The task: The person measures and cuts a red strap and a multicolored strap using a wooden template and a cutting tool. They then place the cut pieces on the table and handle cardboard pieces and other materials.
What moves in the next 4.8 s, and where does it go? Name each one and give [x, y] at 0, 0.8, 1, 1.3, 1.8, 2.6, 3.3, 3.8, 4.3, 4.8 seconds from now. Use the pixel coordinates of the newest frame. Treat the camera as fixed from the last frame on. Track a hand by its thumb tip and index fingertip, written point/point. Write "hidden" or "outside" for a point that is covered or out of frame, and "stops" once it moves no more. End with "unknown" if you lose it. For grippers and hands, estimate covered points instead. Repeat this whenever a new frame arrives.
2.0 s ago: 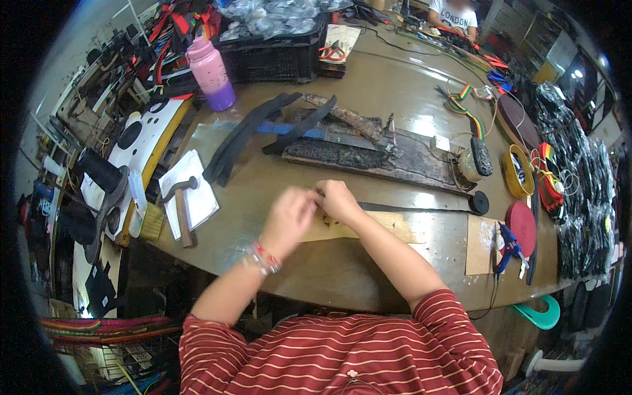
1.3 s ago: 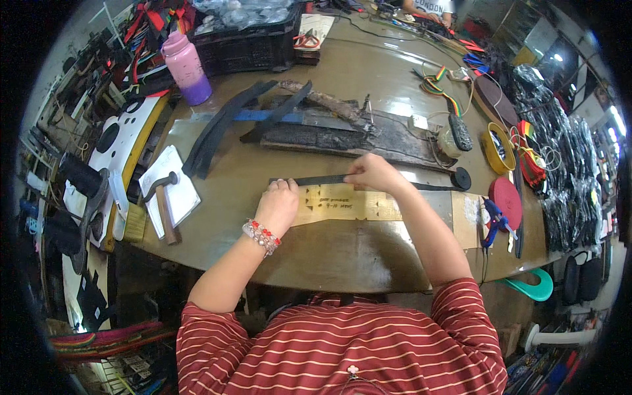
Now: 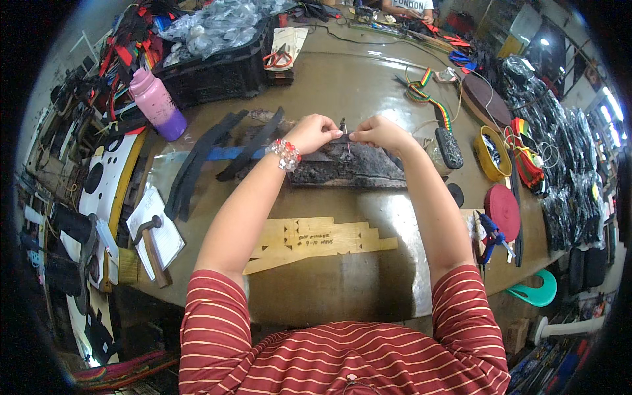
small black strap roll: [455, 195] [455, 195] [455, 195] [455, 195] [455, 195] [455, 195] [455, 195] [455, 195] [451, 196] [424, 245]
black strap piece: hidden [302, 194] [341, 213] [359, 222] [349, 197] [335, 165] [335, 140] [240, 145] hidden hidden
left hand: [341, 134]/[332, 136] [332, 146]/[325, 147] [346, 192]/[344, 187] [355, 207]/[351, 201] [341, 194]/[337, 187] [328, 164]/[320, 163] [329, 139]/[319, 140] [247, 142]/[240, 148] [327, 154]/[320, 143] [349, 228]/[348, 223]
right hand: [350, 139]/[356, 142] [377, 155]/[384, 156] [371, 192]/[372, 188] [368, 211]/[364, 205] [353, 209]/[351, 221] [349, 173]/[356, 174] [356, 144]/[365, 145] [374, 202]/[379, 203] [433, 209]/[441, 199] [423, 257]/[435, 230]

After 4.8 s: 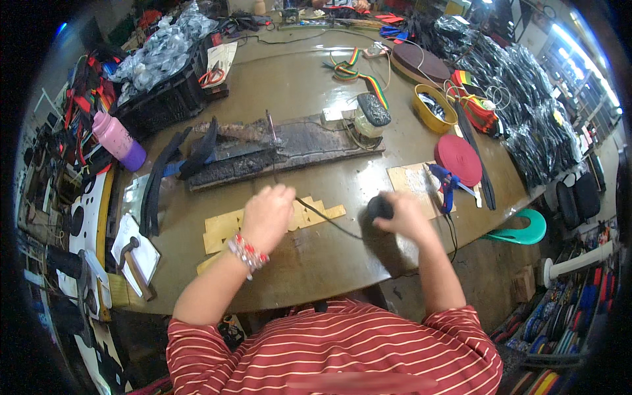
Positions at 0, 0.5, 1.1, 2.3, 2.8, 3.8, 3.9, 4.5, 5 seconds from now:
small black strap roll: [379, 208] [367, 221] [366, 231] [316, 197] [316, 199] [515, 190] [522, 197] hidden hidden
left hand: [294, 206]/[292, 202] [385, 251]/[384, 251] [349, 229]/[345, 227] [306, 207]/[306, 199] [307, 205]/[304, 200] [310, 227]/[314, 216] [317, 230]/[323, 221] [413, 287]/[420, 291] [447, 288]/[451, 289]
right hand: [380, 220]/[386, 192] [447, 233]/[452, 214] [374, 247]/[367, 234] [371, 113]/[374, 111] [329, 181]/[330, 176] [516, 186]/[529, 179] [529, 200]/[543, 196] unknown

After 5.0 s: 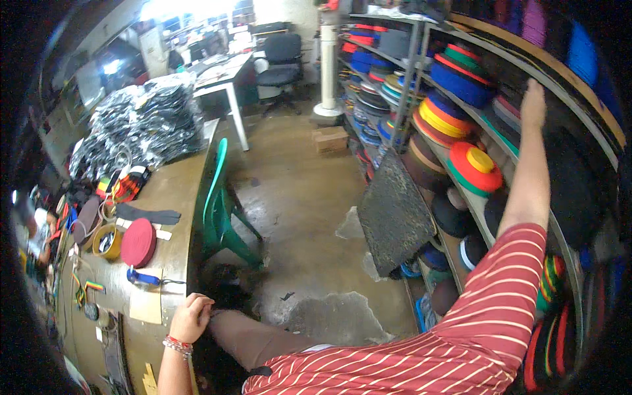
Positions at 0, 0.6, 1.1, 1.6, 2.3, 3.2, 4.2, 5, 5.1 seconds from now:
left hand: [207, 309]/[210, 304] [156, 362]/[154, 358] outside outside unknown
right hand: [532, 83]/[530, 80] [233, 107]/[231, 99] [110, 390]/[101, 390] outside [193, 394]/outside [208, 389]/outside outside [201, 392]/[191, 392] [200, 392]/[191, 393]

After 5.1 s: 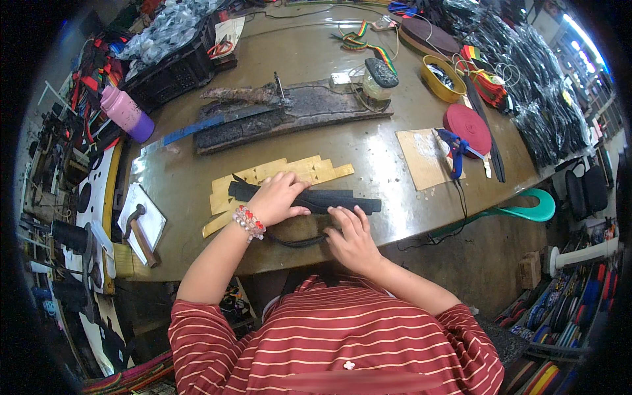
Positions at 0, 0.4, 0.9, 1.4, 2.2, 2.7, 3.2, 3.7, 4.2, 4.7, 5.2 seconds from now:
yellow stepped cardboard template: [272, 172] [272, 172] [272, 172] [272, 172] [272, 172] [272, 172] [272, 172] [272, 172] [277, 181] [293, 206] [278, 171]
bunch of medium black strap strips: [316, 199] [329, 216] [306, 223] [316, 220] [383, 211] [530, 148] [516, 138] [521, 144] stops
bunch of short black strap strips: [294, 243] [331, 228] [307, 226] [317, 223] [364, 212] [526, 149] [513, 140] stops
left hand: [304, 212]/[307, 184] [327, 231]/[326, 213] [267, 223]/[266, 202] [311, 235]/[310, 222] [332, 222]/[330, 194] [398, 179]/[415, 168] [306, 216]/[306, 202] [325, 207]/[325, 197] [267, 207]/[254, 167] [290, 216]/[283, 194] [229, 214]/[177, 192]
right hand: [333, 239]/[330, 229] [349, 234]/[347, 216] [349, 226]/[343, 212] [346, 224]/[336, 201] [401, 228]/[385, 218] [524, 161]/[527, 154] [522, 162]/[525, 162] [461, 135]/[479, 109] [359, 171]/[345, 140] [334, 211]/[329, 203] [351, 214]/[352, 196]

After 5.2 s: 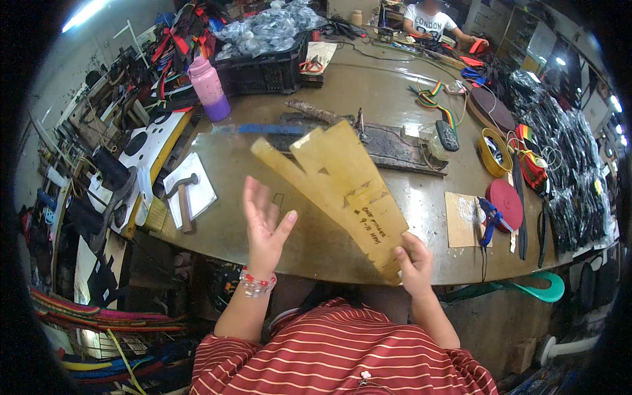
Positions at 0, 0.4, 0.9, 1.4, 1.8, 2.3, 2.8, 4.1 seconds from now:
yellow stepped cardboard template: [344, 193] [247, 195] [197, 164] [205, 164] stops
worn beige cardboard template: [513, 244] [513, 244] [513, 244] [513, 244] [513, 244] [520, 222] [545, 185] [361, 216]
left hand: [295, 212]/[254, 176] [241, 198]/[226, 188] [186, 160]/[168, 148] [233, 194]/[223, 178] [233, 196]/[225, 179] [236, 196]/[229, 179] [258, 194]/[256, 180] [338, 225]/[340, 204]
right hand: [392, 249]/[397, 234] [348, 276]/[346, 255] [537, 220]/[537, 213] [515, 234]/[523, 227] [526, 234]/[530, 229] [513, 233]/[516, 235] [561, 183]/[562, 178] [521, 226]/[528, 227]

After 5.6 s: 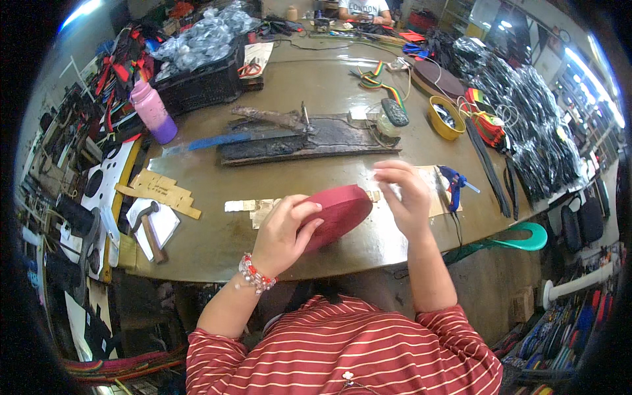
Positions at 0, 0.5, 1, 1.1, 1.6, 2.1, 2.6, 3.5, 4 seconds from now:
red strap roll: [332, 216] [338, 219] [337, 223] [336, 221] [342, 214] [338, 217] [445, 143] [429, 127] [429, 127]
blue glue gun: [453, 183] [453, 183] [453, 183] [454, 183] [459, 185] [467, 205] stops
left hand: [314, 223]/[309, 202] [334, 226]/[339, 214] [333, 232]/[339, 219] [329, 231]/[334, 219] [330, 221]/[329, 212] [305, 203]/[302, 196] [327, 197]/[332, 186] [294, 215]/[299, 204] [226, 217]/[220, 204]
right hand: [377, 191]/[379, 180] [382, 175]/[386, 171] [390, 109]/[395, 106] [412, 113]/[421, 110] [455, 202]/[463, 198] [432, 240]/[445, 224] [459, 166]/[448, 169] [419, 154]/[421, 140] [253, 199]/[263, 198]

